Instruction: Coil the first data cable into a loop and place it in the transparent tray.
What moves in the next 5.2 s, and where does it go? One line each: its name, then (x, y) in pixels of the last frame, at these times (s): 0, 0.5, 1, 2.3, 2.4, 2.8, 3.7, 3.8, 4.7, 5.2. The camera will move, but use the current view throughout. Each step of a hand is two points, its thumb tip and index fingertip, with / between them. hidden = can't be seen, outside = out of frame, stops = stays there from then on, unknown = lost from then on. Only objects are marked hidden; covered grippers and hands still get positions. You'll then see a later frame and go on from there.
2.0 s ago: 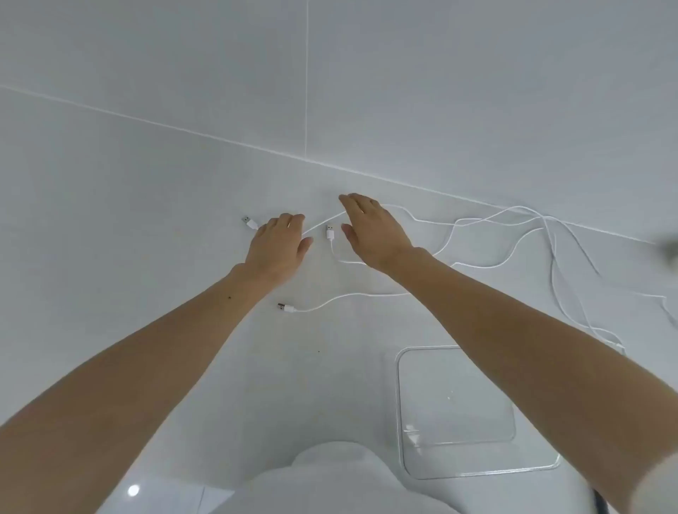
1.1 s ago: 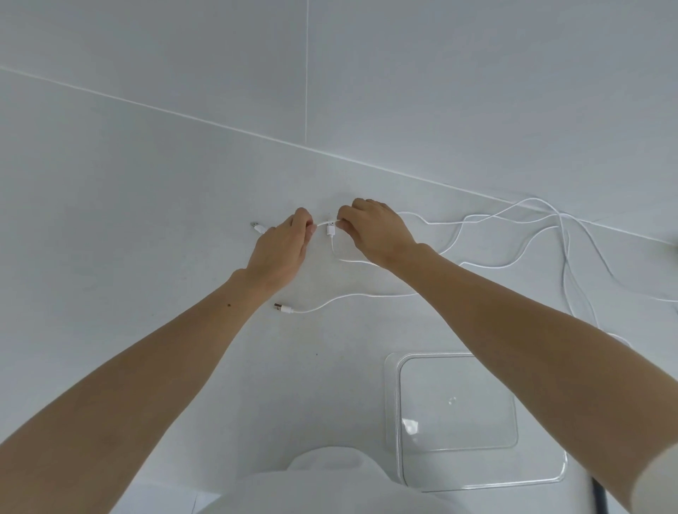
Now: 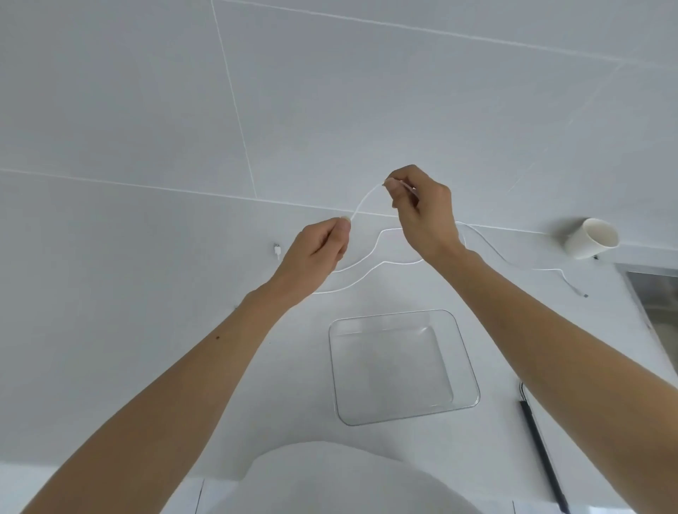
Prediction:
white USB data cable: (371, 193) (443, 210) (424, 206) (421, 222) (421, 225) (439, 195) (421, 212) (420, 211) (425, 237) (436, 196)
left hand: (344, 222)/(333, 252) (460, 236)/(466, 278) (477, 221)/(512, 221) (422, 205)/(443, 202) (434, 213)/(459, 216) (464, 223)/(517, 239) (472, 192)/(550, 204) (457, 179)/(536, 204) (372, 168)/(391, 141) (433, 208)/(470, 245)
right hand: (394, 180)/(388, 188) (466, 203)/(456, 216) (454, 235)/(446, 251) (479, 200)/(502, 203) (482, 185)/(505, 184) (491, 138)/(520, 132) (445, 206)/(443, 217) (441, 218)/(433, 233) (501, 250)/(506, 273) (519, 132)/(520, 167)

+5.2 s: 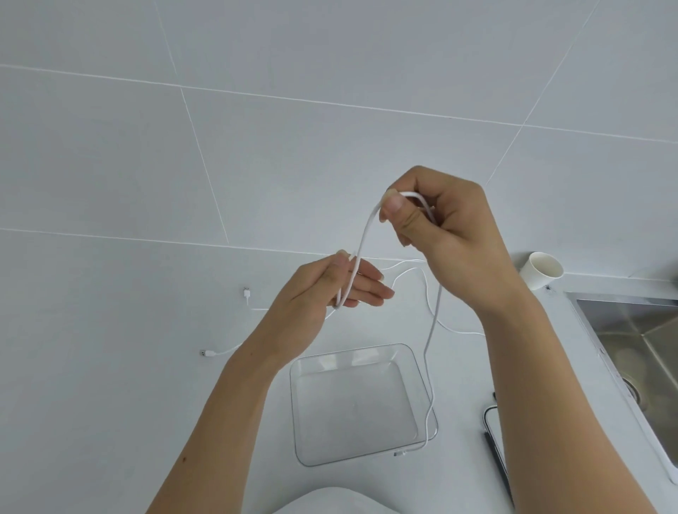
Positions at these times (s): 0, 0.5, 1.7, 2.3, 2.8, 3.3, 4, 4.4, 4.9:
white USB data cable: (362, 238) (384, 244) (332, 262) (343, 256) (404, 211) (431, 151) (418, 151) (398, 136) (359, 131)
left hand: (340, 249)/(378, 278) (378, 264)/(399, 306) (310, 225)/(338, 213) (329, 206)/(352, 180) (384, 184)/(412, 197) (435, 148)/(440, 214) (410, 78)/(491, 77) (368, 90)/(433, 84) (299, 83)/(365, 82)
right hand: (382, 192)/(384, 217) (392, 174)/(393, 197) (349, 284)/(347, 307) (383, 267)/(389, 294) (431, 185)/(432, 215) (447, 101)/(449, 131) (443, 130)/(428, 163) (411, 172)/(404, 204) (400, 185)/(405, 221)

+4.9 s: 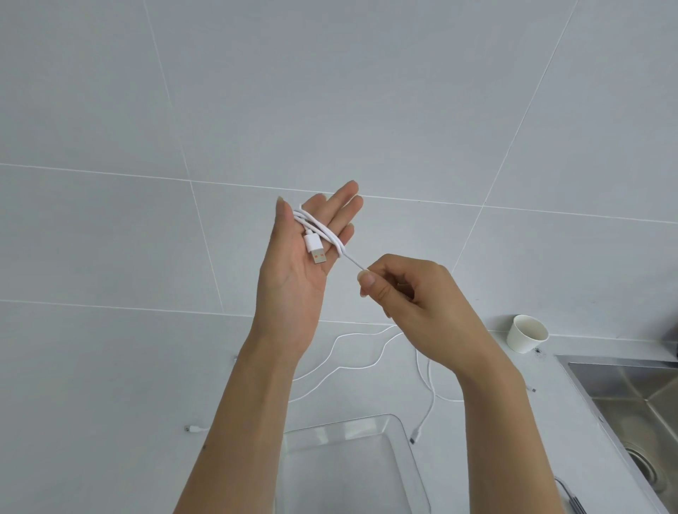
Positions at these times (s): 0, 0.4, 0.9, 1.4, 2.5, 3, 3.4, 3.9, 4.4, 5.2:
white USB data cable: (324, 231) (322, 259) (362, 314) (371, 345) (325, 257) (302, 238) (339, 284) (371, 318) (373, 312) (387, 304)
left hand: (276, 201)/(330, 194) (291, 218)/(329, 213) (334, 253)/(401, 323) (390, 295)/(405, 345) (309, 232)/(337, 221) (318, 235)/(345, 223) (322, 243)/(380, 294) (377, 270)/(404, 350) (373, 274)/(397, 327) (362, 273)/(366, 308)
right hand: (360, 272)/(366, 301) (343, 295)/(357, 319) (373, 265)/(383, 296) (396, 254)/(402, 286) (354, 289)/(348, 311) (350, 291)/(352, 312) (368, 277)/(375, 305) (397, 257)/(399, 283) (393, 253)/(378, 283) (392, 249)/(383, 271)

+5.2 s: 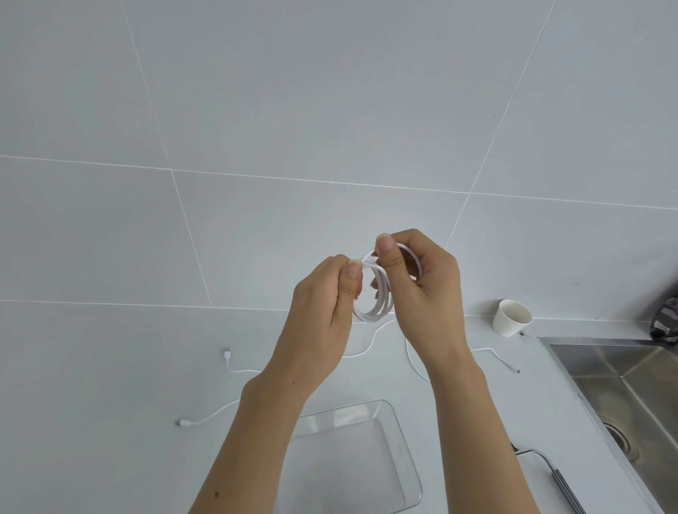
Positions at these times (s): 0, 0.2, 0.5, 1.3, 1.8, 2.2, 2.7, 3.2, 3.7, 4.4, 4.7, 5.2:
white USB data cable: (377, 290) (376, 295) (360, 290) (378, 288) (384, 279) (382, 274) (368, 272) (362, 267) (362, 285) (360, 297) (362, 301) (351, 333)
left hand: (351, 260)/(356, 295) (348, 262)/(358, 291) (329, 257)/(341, 292) (354, 251)/(359, 294) (361, 242)/(363, 284) (359, 239)/(358, 278) (343, 237)/(341, 280) (332, 242)/(347, 270) (344, 260)/(361, 266) (335, 269)/(362, 274) (339, 274)/(363, 277) (331, 310)/(349, 310)
right hand: (381, 235)/(372, 258) (379, 239)/(378, 255) (386, 255)/(376, 268) (402, 248)/(393, 261) (392, 246)/(386, 262) (387, 236)/(369, 249) (382, 276)/(366, 250) (423, 247)/(407, 252) (410, 251)/(397, 253) (413, 269)/(403, 271) (400, 279)/(390, 275) (378, 331)/(370, 318)

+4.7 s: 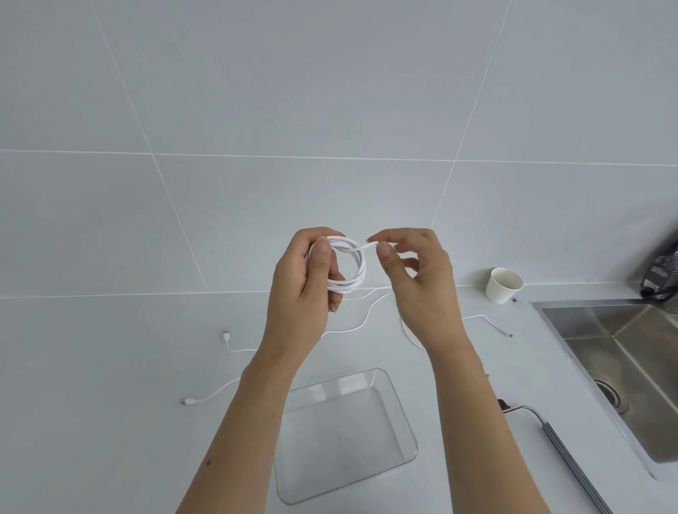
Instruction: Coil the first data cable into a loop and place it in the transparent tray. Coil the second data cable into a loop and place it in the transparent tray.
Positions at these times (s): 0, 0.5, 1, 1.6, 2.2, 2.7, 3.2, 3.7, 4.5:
white USB data cable: (343, 264) (338, 299) (333, 359) (319, 418) (312, 418) (307, 417) (309, 420) stops
left hand: (320, 239)/(343, 241) (318, 278)/(335, 277) (320, 341)/(327, 338) (305, 414)/(303, 408) (296, 422)/(297, 414) (299, 430)/(291, 413) (301, 432)/(292, 414) (303, 421)/(296, 404) (245, 379)/(242, 365)
right hand: (381, 243)/(370, 238) (365, 296)/(356, 284) (342, 348)/(332, 354) (325, 406)/(325, 408) (324, 419)/(318, 413) (318, 417)/(319, 411) (327, 417)/(321, 409) (331, 400)/(325, 394) (284, 361)/(283, 351)

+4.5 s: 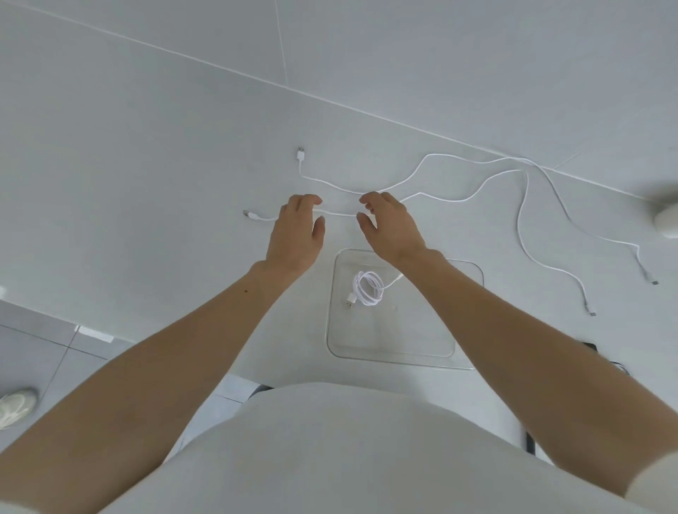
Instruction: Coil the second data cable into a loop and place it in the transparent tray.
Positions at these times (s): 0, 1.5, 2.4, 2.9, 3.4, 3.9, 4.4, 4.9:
white USB data cable: (453, 200) (469, 197) (491, 231) (387, 215) (438, 241) (443, 198) (414, 251) (423, 225)
left hand: (314, 217)/(314, 200) (325, 216)/(322, 234) (428, 180)/(467, 211) (378, 104)/(434, 99) (366, 133)/(432, 141) (443, 176)/(489, 292) (460, 228)/(478, 323) (360, 152)/(434, 136)
right hand: (362, 213)/(363, 200) (388, 182)/(391, 188) (424, 200)/(409, 214) (396, 248)/(395, 266) (452, 292)/(452, 311) (486, 183)/(489, 209) (446, 212)/(444, 245) (453, 265)/(453, 293)

